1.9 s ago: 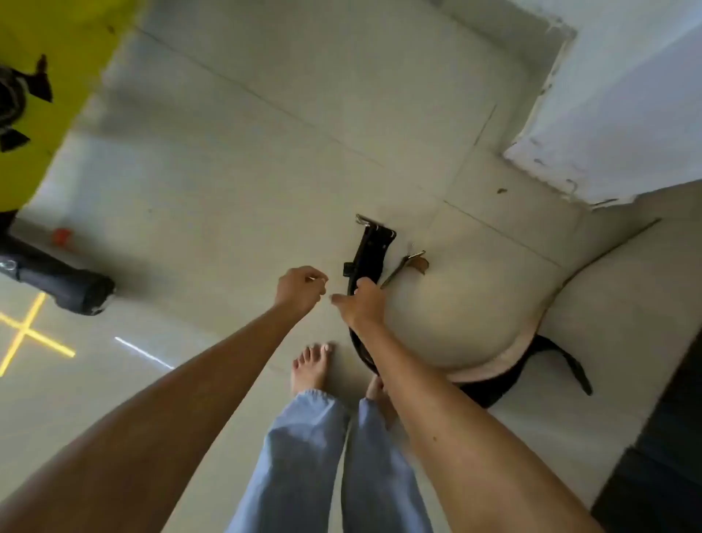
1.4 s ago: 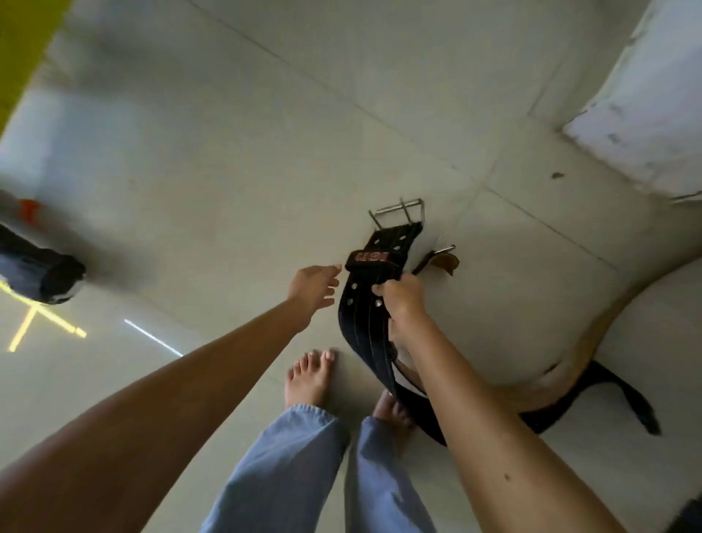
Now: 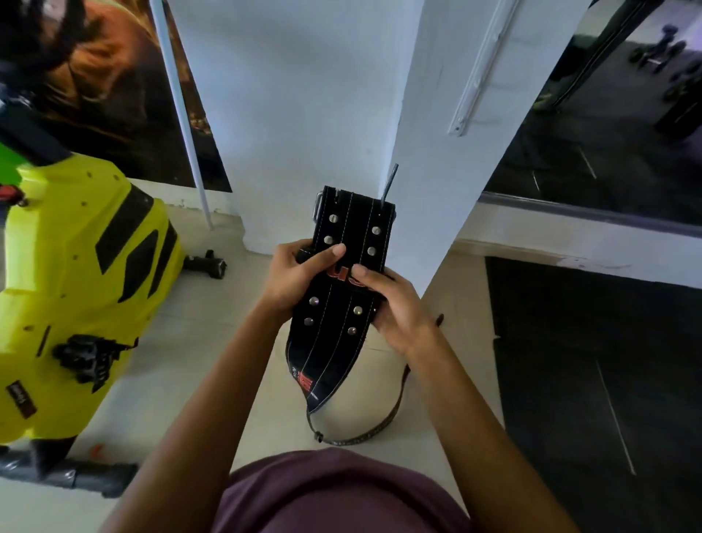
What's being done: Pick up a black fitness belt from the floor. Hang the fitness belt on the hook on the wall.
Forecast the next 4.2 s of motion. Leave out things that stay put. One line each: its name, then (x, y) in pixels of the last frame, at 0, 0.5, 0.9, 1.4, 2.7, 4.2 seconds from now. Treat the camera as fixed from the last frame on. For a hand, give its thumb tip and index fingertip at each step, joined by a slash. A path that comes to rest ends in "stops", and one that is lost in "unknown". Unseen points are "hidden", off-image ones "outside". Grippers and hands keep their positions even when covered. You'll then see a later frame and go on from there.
black USI weightlifting belt with red logo: (329, 335) (346, 333) (343, 333) (332, 338) (349, 351) (368, 349)
left hand: (342, 248)/(340, 258) (344, 245)/(346, 251) (340, 243)/(339, 249) (334, 251)/(333, 258) (341, 345)/(342, 325) (371, 235)/(388, 246)
right hand: (350, 278)/(344, 267) (352, 289)/(353, 262) (353, 215)/(352, 212) (323, 339)/(324, 309) (358, 295)/(357, 281) (399, 265)/(394, 258)

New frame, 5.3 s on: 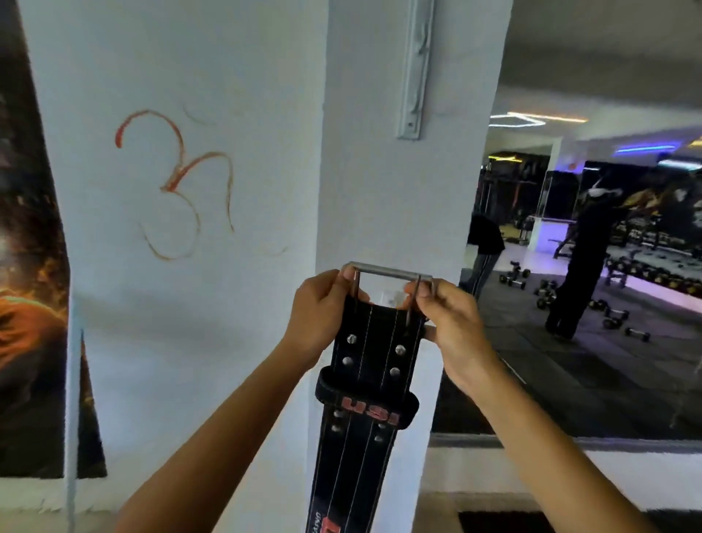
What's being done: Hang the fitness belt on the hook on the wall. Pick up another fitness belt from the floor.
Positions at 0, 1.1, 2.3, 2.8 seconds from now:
black USI weightlifting belt with red logo: (351, 456) (386, 285) (394, 469) hidden
left hand: (349, 264)/(364, 298) (376, 60)/(370, 73) outside outside
right hand: (416, 289)/(399, 291) (454, 77)/(441, 102) outside outside

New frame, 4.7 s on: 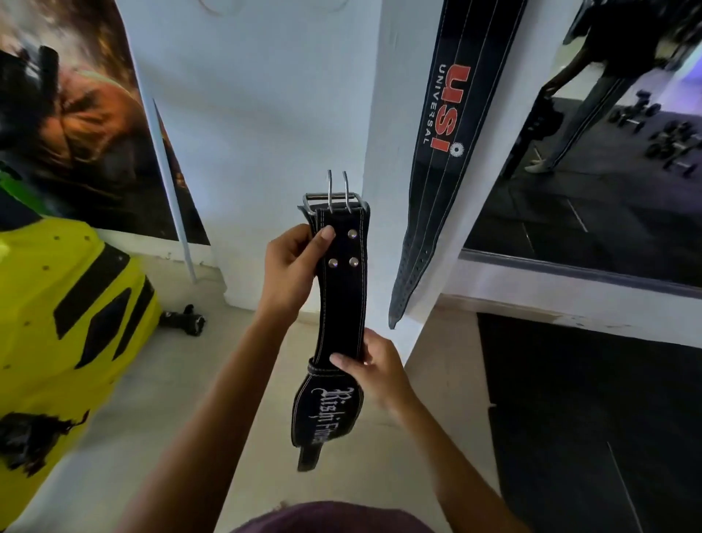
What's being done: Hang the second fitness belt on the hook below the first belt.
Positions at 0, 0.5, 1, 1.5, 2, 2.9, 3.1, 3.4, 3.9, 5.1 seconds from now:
black Rishi Fitness belt with tan lining: (335, 368) (326, 353) (310, 355) (305, 344) (300, 337) (323, 280) (353, 258) (408, 189) outside outside
left hand: (333, 230)/(316, 262) (313, 223)/(308, 250) (318, 223)/(298, 255) (315, 306)/(306, 306) (315, 275)/(305, 269) (341, 178)/(333, 138) (365, 152)/(355, 129) (423, 54)/(408, 24) outside outside
right hand: (331, 350)/(335, 337) (335, 212)/(338, 210) (332, 256)/(328, 257) (326, 220)/(326, 226) (329, 218)/(329, 227) (357, 185)/(386, 136) (383, 164)/(397, 131) (432, 64)/(450, 15) outside outside

